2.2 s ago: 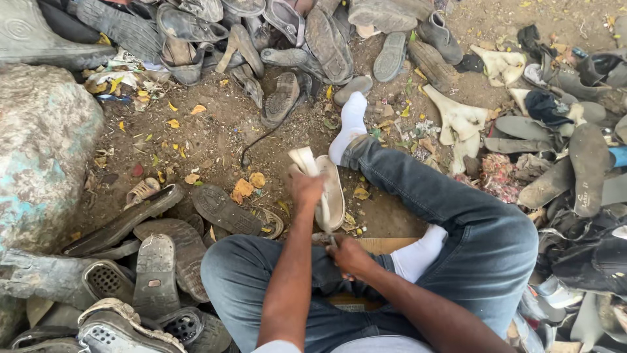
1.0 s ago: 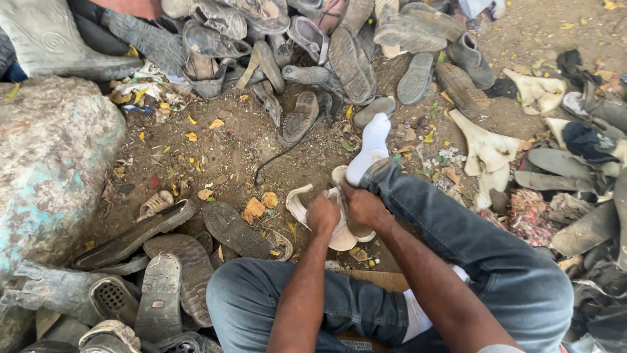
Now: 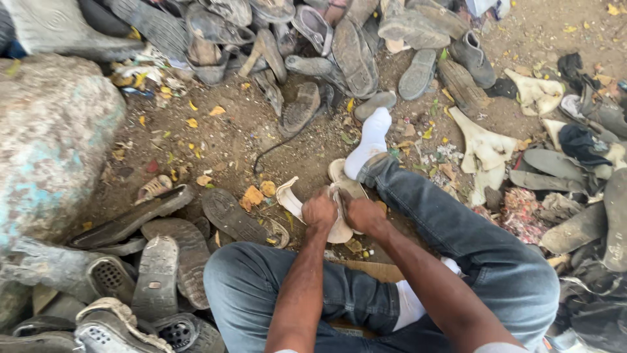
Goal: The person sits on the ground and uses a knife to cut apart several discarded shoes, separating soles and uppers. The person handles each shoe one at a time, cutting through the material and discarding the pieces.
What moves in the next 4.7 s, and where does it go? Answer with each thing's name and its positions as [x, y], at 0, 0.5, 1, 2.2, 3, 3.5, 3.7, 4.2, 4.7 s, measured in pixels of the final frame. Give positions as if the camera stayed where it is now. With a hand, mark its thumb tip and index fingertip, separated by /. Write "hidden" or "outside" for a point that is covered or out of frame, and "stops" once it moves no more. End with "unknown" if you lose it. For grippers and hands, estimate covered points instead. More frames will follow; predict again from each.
knife: [342, 201] [361, 238] hidden [370, 217] [379, 226] [417, 206] [397, 221] [394, 220] [374, 211]
white shoe sole: [348, 188] [356, 190] [356, 190] [356, 190] [356, 190] [378, 186] [363, 194] [55, 315] hidden
white shoe upper: [312, 208] [308, 222] [311, 232] [307, 202] hidden hidden hidden hidden hidden
dark shoe sole: [300, 108] [300, 108] [300, 108] [300, 108] [300, 108] [300, 108] [300, 108] [300, 108] [316, 105]
left hand: [336, 198]/[328, 188] [327, 203]/[319, 203] [328, 219]/[320, 211] [350, 190]/[331, 183] outside [396, 195]/[372, 196] [374, 212]/[360, 221] [170, 328]/[169, 315] [342, 119]/[319, 96]
right hand: [349, 209]/[354, 211] [365, 243]/[369, 246] [391, 279]/[388, 271] [379, 239]/[377, 220] [393, 238]/[392, 230] [420, 229]/[424, 212] [398, 235]/[402, 224] [398, 242]/[400, 220] [379, 229]/[384, 210]

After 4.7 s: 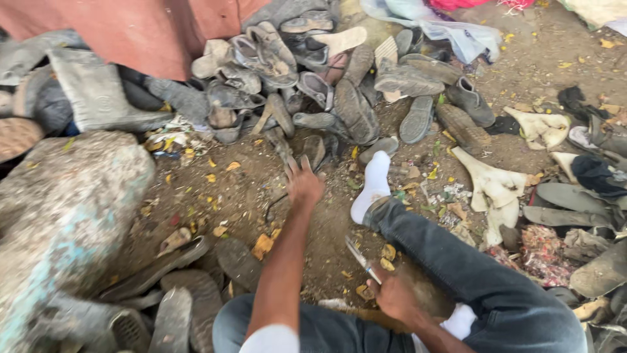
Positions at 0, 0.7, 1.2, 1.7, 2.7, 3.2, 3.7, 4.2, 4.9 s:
knife: [362, 261] [375, 254] [368, 273] [356, 268] [350, 267] [347, 275] [351, 283] [358, 292] [367, 298]
dark shoe upper with trailing strip: [315, 153] [326, 239] [340, 232] [344, 233] [347, 232] [345, 233] [348, 238] [352, 242] [360, 242]
dark shoe sole: [311, 155] [326, 241] [342, 234] [346, 235] [351, 234] [350, 236] [352, 241] [355, 252] [361, 252]
left hand: [325, 171]/[303, 152] [337, 261]/[329, 258] [354, 275]/[343, 267] [350, 275]/[346, 270] [343, 263]/[340, 260] [343, 263]/[339, 257] [351, 269]/[350, 261] [361, 272]/[360, 264] [373, 271]/[375, 268]
right hand: [369, 280]/[373, 259] [376, 274]/[380, 258] [379, 299]/[381, 281] [368, 292]/[369, 273] [372, 299]/[367, 271] [349, 287]/[350, 288] [348, 294]/[348, 291] [356, 305]/[358, 298] [363, 305]/[365, 300]

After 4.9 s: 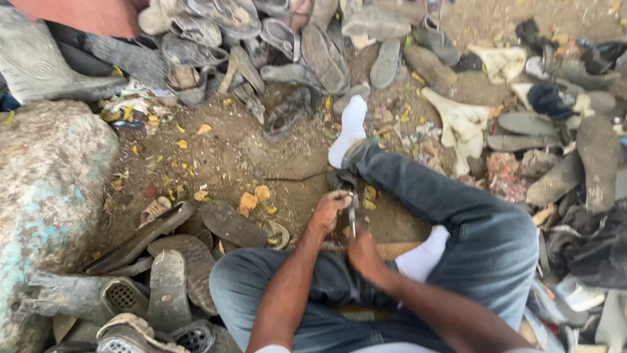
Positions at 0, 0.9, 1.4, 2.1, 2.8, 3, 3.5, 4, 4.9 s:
knife: [353, 220] [358, 212] [363, 200] [359, 190] [345, 188] [351, 194] [357, 183] [351, 186] [330, 203]
dark shoe upper with trailing strip: [342, 184] [352, 183] [328, 184] [325, 177] [331, 173] [327, 170] [342, 165] [337, 162] [321, 165]
dark shoe sole: [344, 194] [358, 190] [335, 187] [332, 178] [341, 175] [339, 173] [345, 170] [343, 168] [334, 183]
left hand: [355, 193]/[357, 191] [346, 202]/[351, 193] [357, 189]/[350, 186] [351, 169]/[345, 166] [339, 156]/[336, 160] [336, 149]/[333, 154] [351, 179]/[343, 172] [346, 171]/[340, 166] [331, 163]/[329, 161]
right hand: [350, 226]/[351, 222] [354, 216]/[354, 215] [364, 208]/[365, 206] [362, 203]/[363, 195] [344, 196]/[346, 192] [351, 206]/[352, 201] [355, 189]/[355, 181] [350, 196]/[351, 190] [325, 213]/[329, 212]

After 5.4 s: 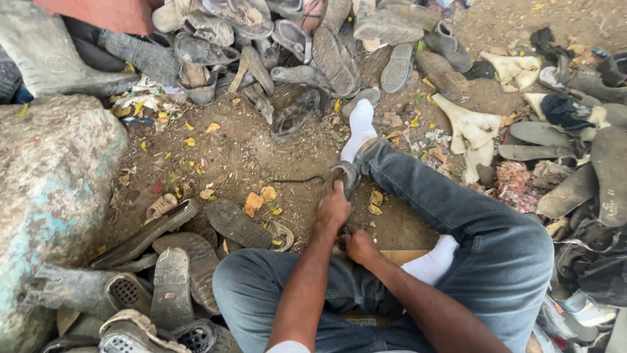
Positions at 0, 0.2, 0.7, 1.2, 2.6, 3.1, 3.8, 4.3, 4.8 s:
knife: [346, 229] [361, 218] [353, 227] [357, 210] [356, 184] [362, 205] [369, 225] [365, 203] [365, 203]
dark shoe upper with trailing strip: [341, 177] [336, 176] [325, 177] [323, 182] [331, 183] [327, 187] [314, 211] [329, 176] [306, 169]
dark shoe sole: [344, 188] [347, 190] [347, 195] [354, 188] [352, 175] [358, 185] stops
left hand: [355, 194]/[337, 177] [354, 180]/[338, 181] [342, 177]/[327, 177] [337, 171]/[325, 176] [341, 174]/[333, 178] [337, 183]/[330, 189] [328, 207]/[320, 214] [354, 177]/[340, 171] [333, 173]/[324, 163]
right hand: [339, 229]/[339, 224] [358, 222]/[359, 214] [353, 235]/[354, 232] [351, 225]/[361, 216] [364, 195]/[361, 187] [381, 223]/[368, 203] [395, 240]/[399, 242] [371, 216]/[365, 200] [380, 222]/[373, 211]

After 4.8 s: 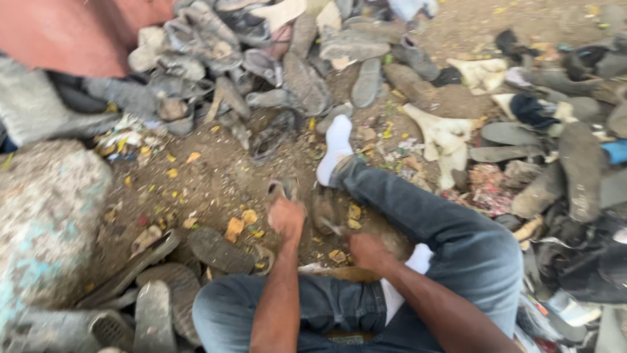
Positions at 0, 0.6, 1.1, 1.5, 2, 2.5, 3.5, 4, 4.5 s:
knife: [334, 227] [351, 226] [351, 208] [328, 211] [322, 205] [338, 200] [324, 207] [320, 198] [324, 204]
dark shoe upper with trailing strip: [283, 193] [534, 161] stops
dark shoe sole: [325, 209] [332, 204] [283, 225] [258, 255] [217, 304] outside stops
small dusty gray shoe: [236, 129] [236, 129] [236, 129] [236, 129] [243, 126] [291, 200] [308, 203] [311, 199] [314, 197]
left hand: [296, 200]/[287, 191] [337, 196]/[327, 197] [278, 235]/[279, 237] [220, 215]/[224, 204] [250, 116]/[242, 127] [323, 205]/[312, 200] [313, 215]/[309, 211] [313, 208]/[310, 205] [313, 207]/[306, 203]
right hand: [349, 245]/[343, 234] [359, 244]/[359, 240] [360, 227]/[367, 218] [342, 226]/[339, 208] [331, 217]/[329, 203] [345, 216]/[345, 201] [336, 225]/[334, 211] [335, 216]/[333, 205] [335, 226]/[337, 221]

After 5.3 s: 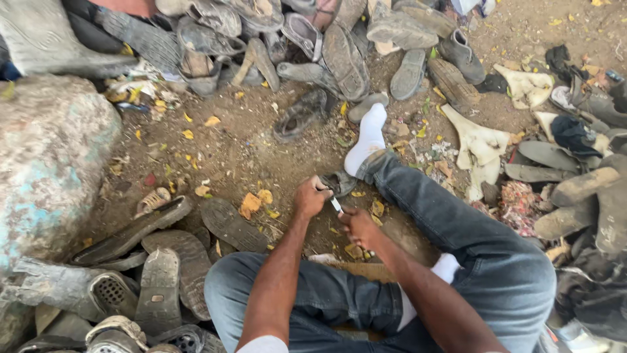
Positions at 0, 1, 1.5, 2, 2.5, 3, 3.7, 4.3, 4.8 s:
knife: [336, 204] [319, 216] [328, 238] [359, 246] [356, 230] [353, 239] [358, 232] [359, 218] [372, 226]
small dusty gray shoe: [336, 184] [331, 187] [333, 197] [348, 204] [352, 202] [353, 193] [362, 199] [371, 192] [382, 195]
left hand: [332, 191]/[323, 187] [328, 182]/[320, 182] [333, 205]/[321, 186] [356, 215]/[356, 210] [360, 205]/[351, 195] [359, 197]/[352, 191] [360, 186]/[353, 182] [371, 190]/[370, 174] [370, 208]/[367, 202]
right hand: [339, 218]/[338, 222] [317, 226]/[317, 223] [326, 247]/[326, 237] [359, 248]/[360, 251] [355, 238]/[356, 235] [356, 255]/[358, 254] [354, 238]/[361, 225] [353, 226]/[357, 218] [365, 237]/[368, 228]

